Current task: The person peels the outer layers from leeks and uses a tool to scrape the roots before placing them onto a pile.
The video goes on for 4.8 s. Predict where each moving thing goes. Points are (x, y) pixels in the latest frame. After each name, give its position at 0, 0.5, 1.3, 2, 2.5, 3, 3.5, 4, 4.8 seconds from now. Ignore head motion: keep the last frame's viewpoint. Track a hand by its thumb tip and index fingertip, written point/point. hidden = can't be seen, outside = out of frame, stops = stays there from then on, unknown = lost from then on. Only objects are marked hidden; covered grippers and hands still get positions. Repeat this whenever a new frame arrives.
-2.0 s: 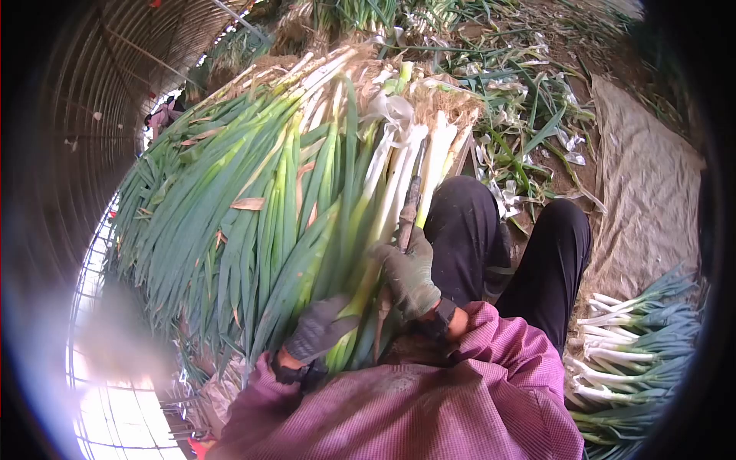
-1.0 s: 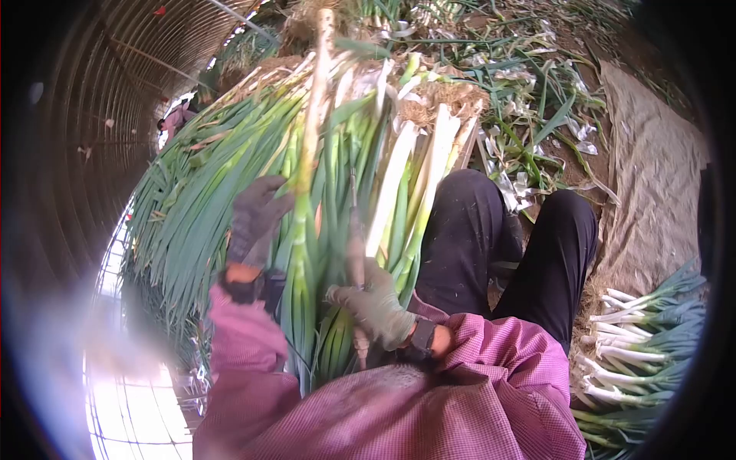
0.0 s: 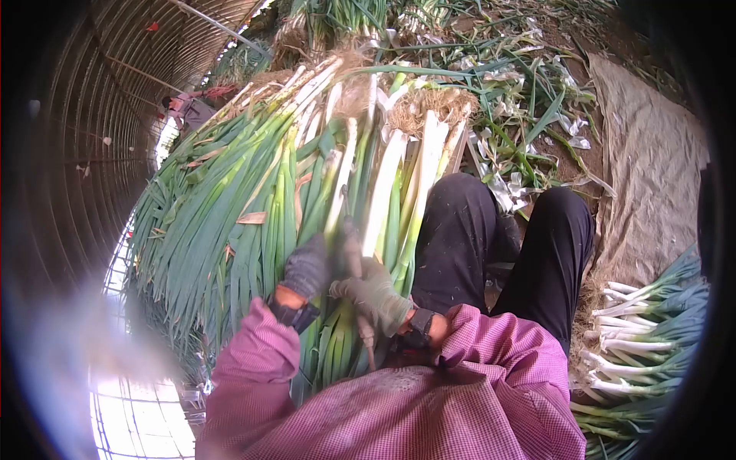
metal peeling tool: (354, 264) (353, 267) (344, 273) (379, 232) (358, 241) (345, 270) (339, 268) (353, 254) (341, 270)
long leek with roots: (329, 236) (321, 281) (311, 282) (363, 197) stops
slender leek: hidden hidden hidden hidden hidden (313, 197) (313, 197) (324, 217) (313, 239)
left hand: (329, 260)/(318, 238) (324, 319)/(309, 297) (308, 326)/(318, 313) (355, 235)/(352, 224) (333, 173)/(321, 160) (310, 231)/(301, 227) (291, 175)/(299, 181) (314, 197)/(308, 186) (310, 257)/(314, 259)
right hand: (336, 284)/(350, 275) (334, 292)/(346, 281) (331, 304)/(341, 290) (351, 257)/(368, 245) (336, 273)/(348, 259) (328, 300)/(339, 291) (325, 299)/(332, 286) (332, 284)/(342, 270) (325, 300)/(334, 284)

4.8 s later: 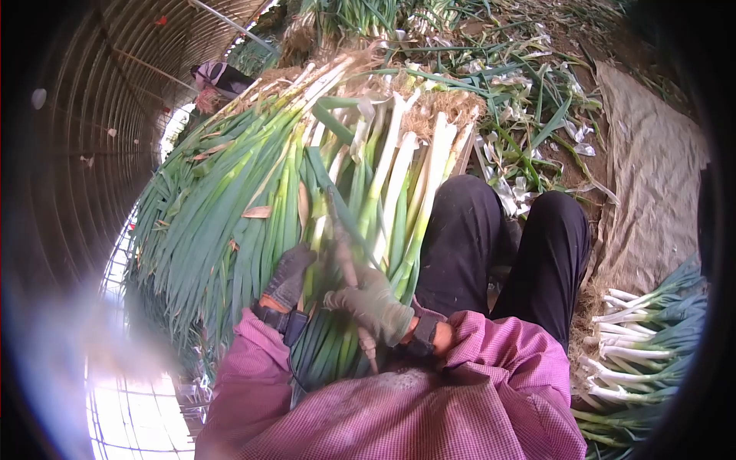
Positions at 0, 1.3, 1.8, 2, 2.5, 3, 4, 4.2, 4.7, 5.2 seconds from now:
metal peeling tool: (347, 267) (342, 270) (327, 290) (318, 290) (321, 299) (341, 270) hidden hidden hidden hidden
slender leek: (319, 236) (313, 278) (325, 280) (318, 272) (320, 265) (325, 271) (340, 308) (335, 325) (289, 339) (180, 382)
left hand: (315, 253)/(320, 255) (309, 320)/(298, 307) (311, 326)/(298, 309) (302, 316)/(292, 304) (309, 305)/(296, 293) (315, 321)/(302, 311) (306, 362)/(298, 350) (289, 379)/(283, 367) (263, 379)/(253, 369) (197, 399)/(192, 401)
right hand: (331, 296)/(340, 280) (321, 293)/(331, 282) (307, 285)/(316, 286) (300, 290)/(309, 290) (300, 313)/(312, 309) (319, 272)/(331, 273) (403, 196)/(427, 137) (339, 231)/(337, 183) (389, 1)/outside (387, 165)/(382, 156)

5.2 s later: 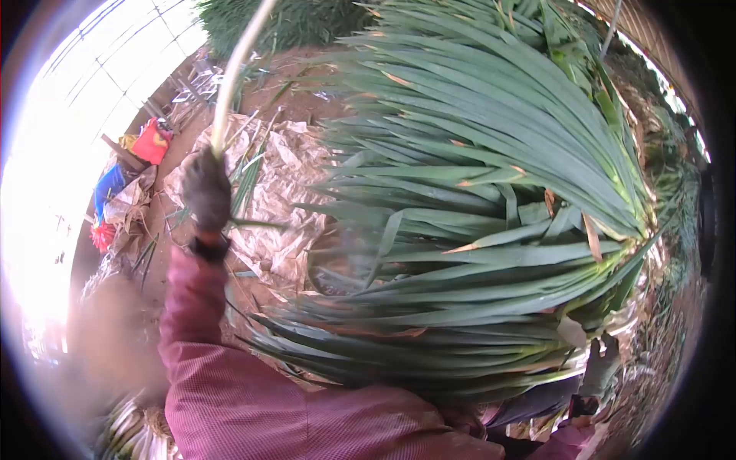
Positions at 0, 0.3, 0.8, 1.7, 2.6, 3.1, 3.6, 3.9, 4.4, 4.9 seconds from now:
bunch of leeks: hidden hidden (574, 379) (561, 412) (565, 426) (564, 420) (559, 417) (554, 416) (554, 412) (562, 421)
left hand: (218, 157)/(209, 150) (276, 105)/(273, 96) (562, 364)/(584, 352) (570, 357)/(593, 329) (570, 426)/(579, 421) (579, 388)/(585, 393) (634, 288)/(635, 282) (586, 392)/(586, 398) (563, 422)/(580, 406) (556, 447)/(546, 439)
right hand: (597, 343)/(603, 336) (604, 380)/(611, 375) (543, 383)/(553, 368) (563, 399)/(574, 395) (567, 421)/(588, 414) (557, 414)/(579, 396) (556, 415)/(565, 406) (555, 414)/(561, 411) (550, 406)/(563, 400) (593, 428)/(613, 430)

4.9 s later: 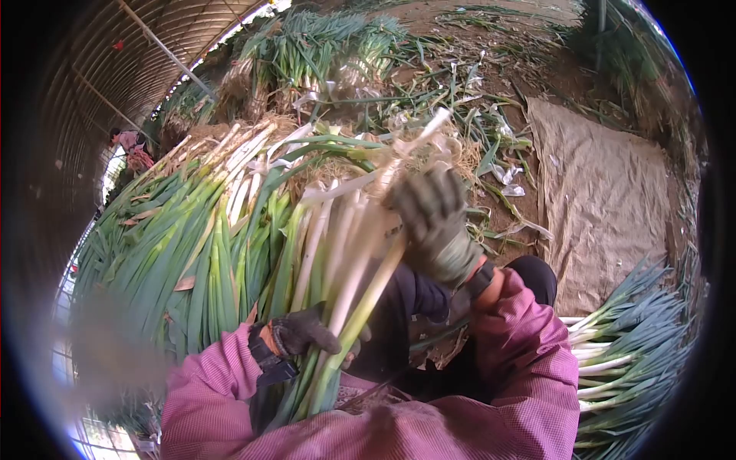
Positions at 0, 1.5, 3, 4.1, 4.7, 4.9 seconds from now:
bunch of leeks: (343, 316) (314, 352) (288, 335) (661, 359) (588, 410) (595, 397)
left hand: (337, 351)/(364, 338) (315, 393)/(317, 377) (295, 362)/(302, 346) (246, 289)/(247, 278) (308, 331)/(295, 305) (304, 329)/(289, 301)
right hand: (398, 232)/(391, 196) (429, 177)/(433, 179) (388, 215)/(390, 194) (656, 366)/(669, 365) (572, 425)/(574, 425) (591, 381)/(592, 382)

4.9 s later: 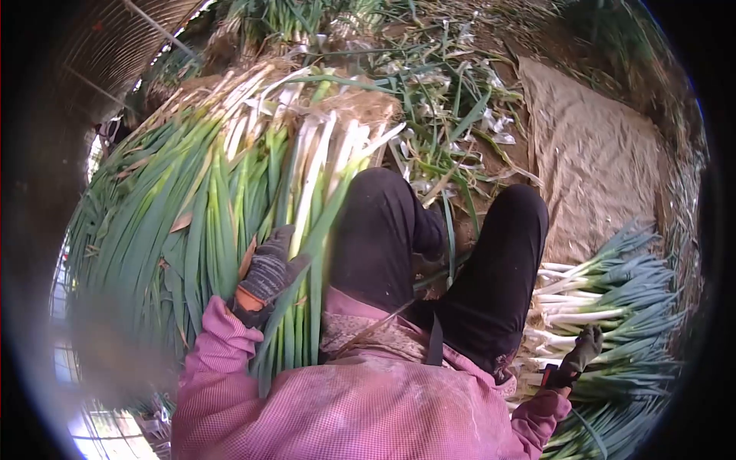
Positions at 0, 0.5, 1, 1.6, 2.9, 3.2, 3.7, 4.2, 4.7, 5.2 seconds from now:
bunch of thick leeks: (302, 219) (298, 219) (269, 211) (247, 222) (296, 205) (280, 200) (316, 209) (258, 210) (322, 200) (283, 201)
peeled green leek leaf: hidden hidden hidden hidden (367, 118) (372, 113) (404, 129) (364, 129) (410, 100) hidden
left hand: (305, 256)/(290, 228) (298, 231)/(290, 220) (274, 216)/(270, 208) (254, 226)/(255, 219) (306, 213)/(301, 203) (298, 200)/(297, 195) (324, 216)/(316, 200) (274, 200)/(273, 195) (338, 213)/(345, 202) (283, 225)/(297, 211)
right hand: (587, 326)/(588, 327) (340, 209)/(322, 200) (340, 133)/(329, 119) (350, 70)/(352, 69) (354, 172)/(341, 162) (363, 176)/(352, 166) (367, 178)/(356, 169) (366, 162)/(357, 158) (346, 126)/(337, 101) (367, 110)/(366, 68)

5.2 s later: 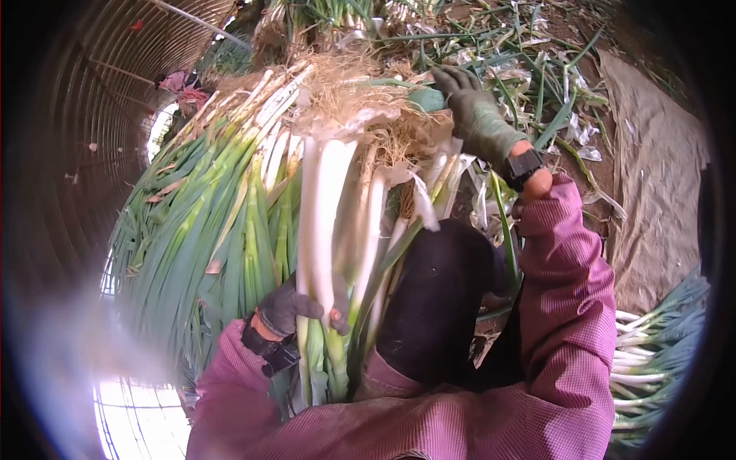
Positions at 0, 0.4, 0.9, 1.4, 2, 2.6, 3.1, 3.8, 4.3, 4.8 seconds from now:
bunch of thick leeks: (320, 293) (381, 312) (234, 408) (265, 430) (271, 402) hidden (591, 440) (618, 430) hidden hidden
unpeeled leek: hidden hidden hidden hidden hidden hidden hidden (299, 226) (327, 251) (314, 251)
leek with loose skin: hidden hidden hidden hidden hidden hidden hidden (386, 298) (388, 287) (400, 286)
left hand: (323, 315)/(342, 290) (379, 335)/(393, 314) (248, 422)/(256, 400) (283, 443)/(303, 423) (309, 400)/(321, 367) (337, 370)/(340, 362) (364, 283)/(344, 260) (311, 220)/(294, 200) (355, 274)/(349, 264) (365, 300)/(364, 286)
right hand: (441, 134)/(437, 72) (403, 131)/(404, 127) (424, 122)/(421, 106) (321, 258)/(320, 177) (357, 356)/(282, 342) unknown

